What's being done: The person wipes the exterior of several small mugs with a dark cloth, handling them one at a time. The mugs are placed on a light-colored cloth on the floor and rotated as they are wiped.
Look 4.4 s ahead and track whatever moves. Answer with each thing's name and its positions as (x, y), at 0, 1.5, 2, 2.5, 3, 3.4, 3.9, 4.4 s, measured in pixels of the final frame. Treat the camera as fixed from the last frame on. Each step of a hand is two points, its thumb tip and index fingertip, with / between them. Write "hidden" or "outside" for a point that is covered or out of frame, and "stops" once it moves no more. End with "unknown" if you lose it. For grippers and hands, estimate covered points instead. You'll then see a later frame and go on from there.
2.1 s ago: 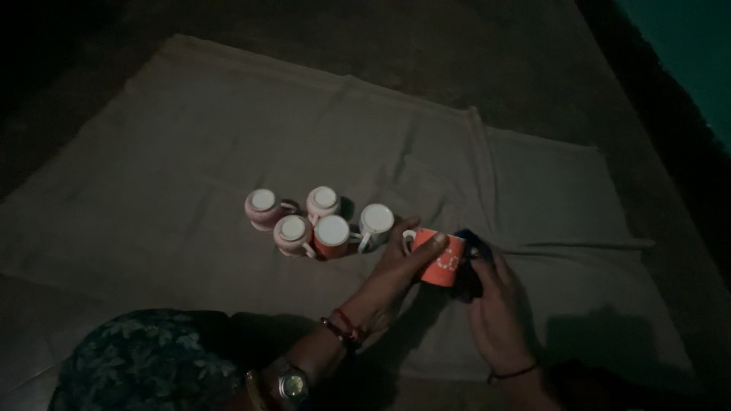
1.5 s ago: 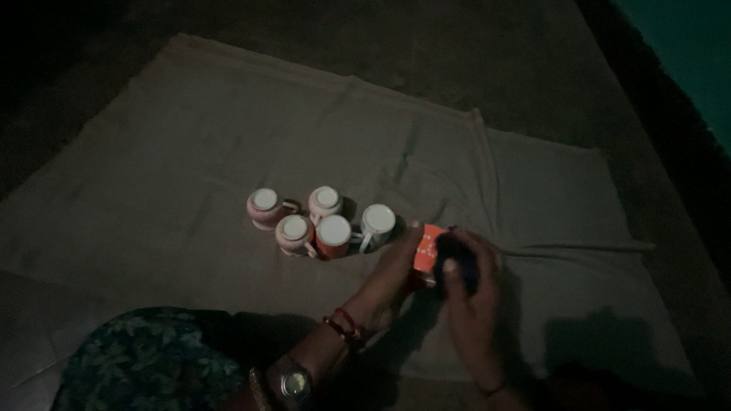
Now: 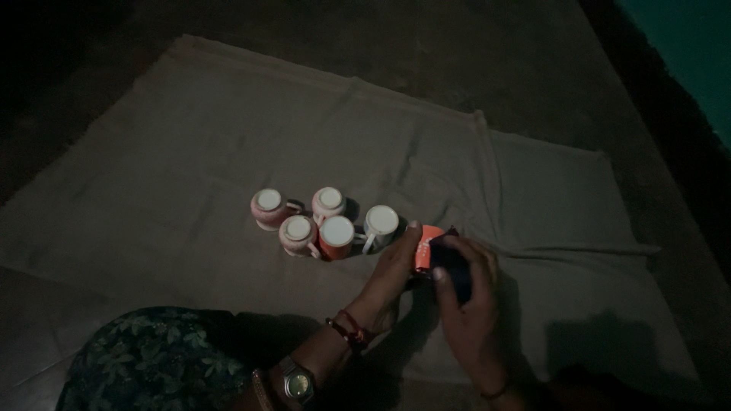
orange and white coffee mug: (435, 252) (419, 248) (438, 264) (429, 254) (422, 252) (433, 259) (416, 257) (438, 275)
dark navy wiping cloth: (451, 267) (427, 276) (481, 259) (452, 268) (454, 267) (473, 260) (429, 277) (480, 255)
left hand: (414, 219)/(433, 240) (406, 219)/(434, 232) (434, 238)/(442, 247) (424, 231)/(441, 246) (418, 227)/(440, 238) (438, 237)/(448, 248) (416, 233)/(433, 235) (448, 254)/(443, 257)
right hand: (441, 270)/(452, 240) (420, 282)/(425, 249) (475, 254)/(480, 238) (445, 268)/(452, 241) (443, 268)/(451, 245) (468, 256)/(473, 237) (422, 278)/(430, 244) (474, 254)/(483, 230)

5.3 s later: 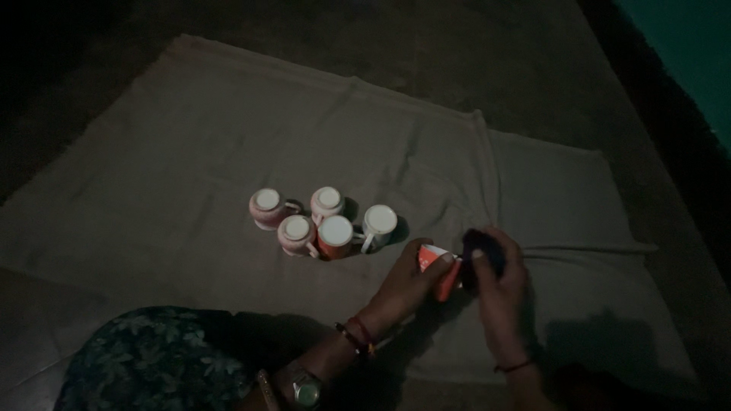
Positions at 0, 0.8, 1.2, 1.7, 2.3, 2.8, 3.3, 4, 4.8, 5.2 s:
orange and white coffee mug: (439, 272) (413, 252) (433, 266) (414, 256) (422, 259) (435, 265) (418, 262) (419, 261) (425, 256) (431, 256)
dark navy wiping cloth: (483, 255) (435, 268) (470, 261) (430, 275) (437, 272) (469, 267) (423, 280) (434, 270) (454, 265) (469, 256)
left hand: (447, 256)/(435, 251) (384, 221)/(412, 239) (409, 229)/(439, 257) (391, 224)/(426, 244) (391, 221)/(413, 235) (432, 238)/(431, 243) (411, 225)/(431, 241) (397, 223)/(405, 231) (421, 226)/(411, 237) (416, 222)/(433, 235)
right hand: (479, 254)/(491, 233) (428, 277)/(439, 242) (473, 255)/(484, 237) (423, 278)/(432, 247) (426, 280)/(438, 245) (468, 260)/(477, 249) (418, 289)/(424, 249) (425, 280)/(443, 237) (442, 269)/(461, 237) (459, 253)/(468, 232)

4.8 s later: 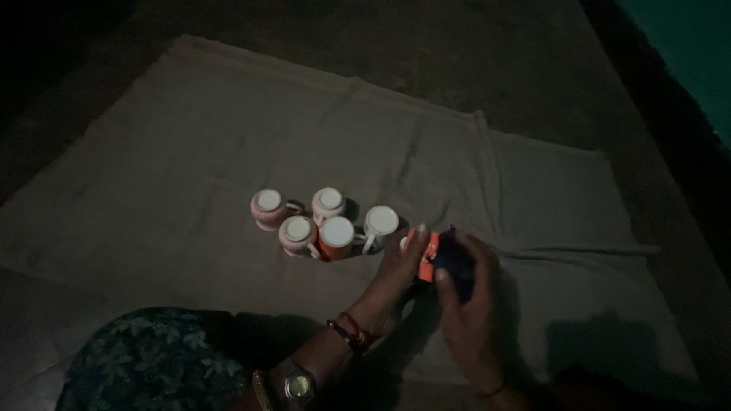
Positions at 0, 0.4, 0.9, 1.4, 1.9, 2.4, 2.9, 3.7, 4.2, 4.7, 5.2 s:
orange and white coffee mug: (425, 256) (432, 256) (422, 253) (439, 258) (425, 255) (418, 260) (438, 275) (427, 271) (406, 260) (430, 273) (418, 264)
dark navy wiping cloth: (455, 265) (469, 256) (454, 264) (476, 262) (464, 257) (453, 262) (480, 250) (466, 255) (414, 280) (470, 256) (459, 261)
left hand: (421, 226)/(411, 237) (416, 221)/(433, 235) (433, 225)/(442, 244) (452, 253)/(448, 241) (441, 243)/(429, 240) (433, 239)/(430, 240) (449, 246)/(444, 249) (442, 246)/(441, 254) (398, 232)/(410, 235) (437, 246)/(434, 252) (411, 230)/(423, 242)
right hand: (442, 268)/(461, 236) (459, 253)/(468, 231) (442, 270)/(457, 235) (475, 249)/(474, 236) (452, 258)/(468, 233) (441, 265)/(460, 241) (474, 249)/(484, 225) (462, 254)/(470, 228) (412, 288)/(415, 253) (474, 253)/(480, 236) (465, 264)/(467, 250)

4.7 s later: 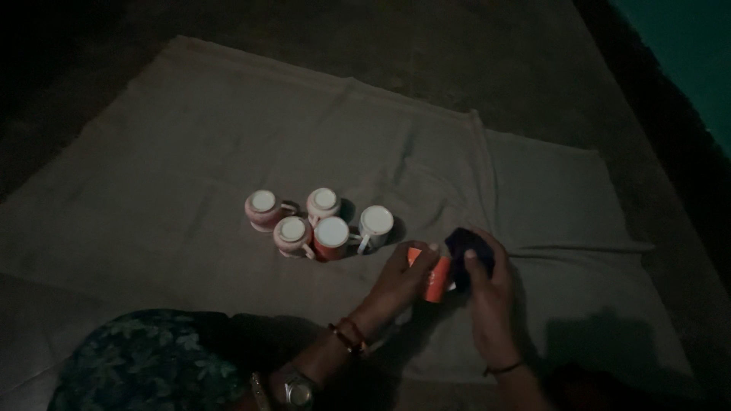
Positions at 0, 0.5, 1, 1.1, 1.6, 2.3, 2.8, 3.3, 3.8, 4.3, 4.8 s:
orange and white coffee mug: (428, 273) (416, 263) (412, 262) (425, 270) (402, 245) (411, 249) (433, 275) (415, 259) (427, 265) (424, 265) (428, 275)
dark navy wiping cloth: (468, 256) (457, 261) (440, 267) (464, 258) (418, 274) (444, 268) (470, 263) (424, 273) (466, 261) (456, 265) (455, 267)
left hand: (435, 245)/(432, 252) (409, 230)/(422, 241) (402, 224)/(429, 239) (412, 231)/(429, 251) (383, 218)/(414, 235) (390, 220)/(416, 232) (420, 239)/(431, 234) (405, 231)/(410, 234) (402, 227)/(417, 234) (403, 232)/(416, 240) (418, 243)/(417, 250)
right hand: (472, 253)/(478, 236) (463, 264)/(465, 250) (435, 268)/(445, 238) (460, 258)/(471, 237) (417, 285)/(421, 251) (443, 268)/(448, 245) (469, 256)/(474, 241) (422, 276)/(428, 245) (461, 254)/(468, 236) (446, 259)/(456, 235) (445, 267)/(453, 241)

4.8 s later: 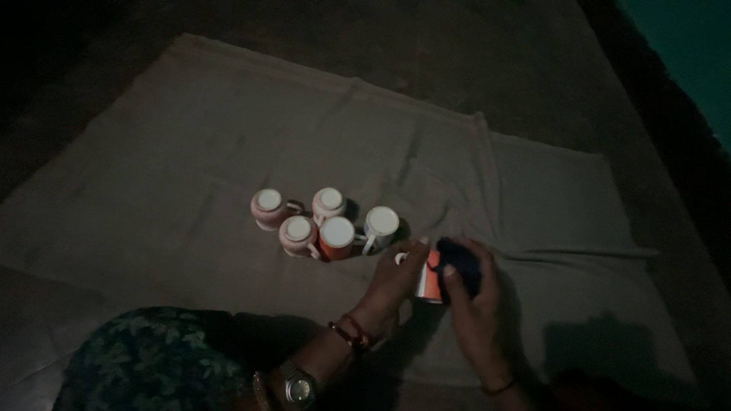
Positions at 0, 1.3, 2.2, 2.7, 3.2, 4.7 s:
orange and white coffee mug: (431, 276) (435, 257) (421, 249) (427, 252) (418, 250) (420, 252)
dark navy wiping cloth: (458, 268) (475, 260) (453, 265) (461, 264) (420, 277) (455, 268)
left hand: (421, 244)/(419, 251) (435, 238)/(433, 246) (419, 221)/(428, 230) (413, 217)/(433, 231) (390, 219)/(433, 239) (412, 222)/(427, 237)
right hand: (448, 268)/(456, 242) (464, 261)/(484, 241) (443, 265)/(456, 236) (459, 260)/(461, 241) (416, 289)/(416, 258) (448, 265)/(456, 239)

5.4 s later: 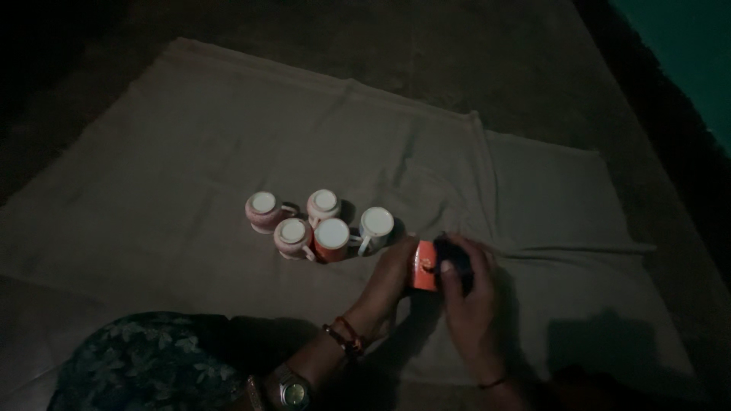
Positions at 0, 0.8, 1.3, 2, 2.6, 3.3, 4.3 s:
orange and white coffee mug: (427, 265) (429, 272) (417, 261) (410, 259) (406, 254) (415, 263) (406, 256)
dark navy wiping cloth: (453, 264) (467, 260) (444, 271) (423, 279) (419, 278) (447, 266) (417, 278)
left hand: (412, 235)/(431, 249) (428, 242)/(442, 259) (418, 235)/(435, 248) (406, 229)/(426, 242) (410, 231)/(418, 241) (418, 236)/(422, 247) (394, 239)/(411, 249)
right hand: (446, 265)/(452, 240) (462, 257)/(467, 235) (441, 270)/(445, 244) (421, 278)/(422, 250) (417, 282)/(418, 256) (435, 265)/(445, 241) (413, 285)/(418, 249)

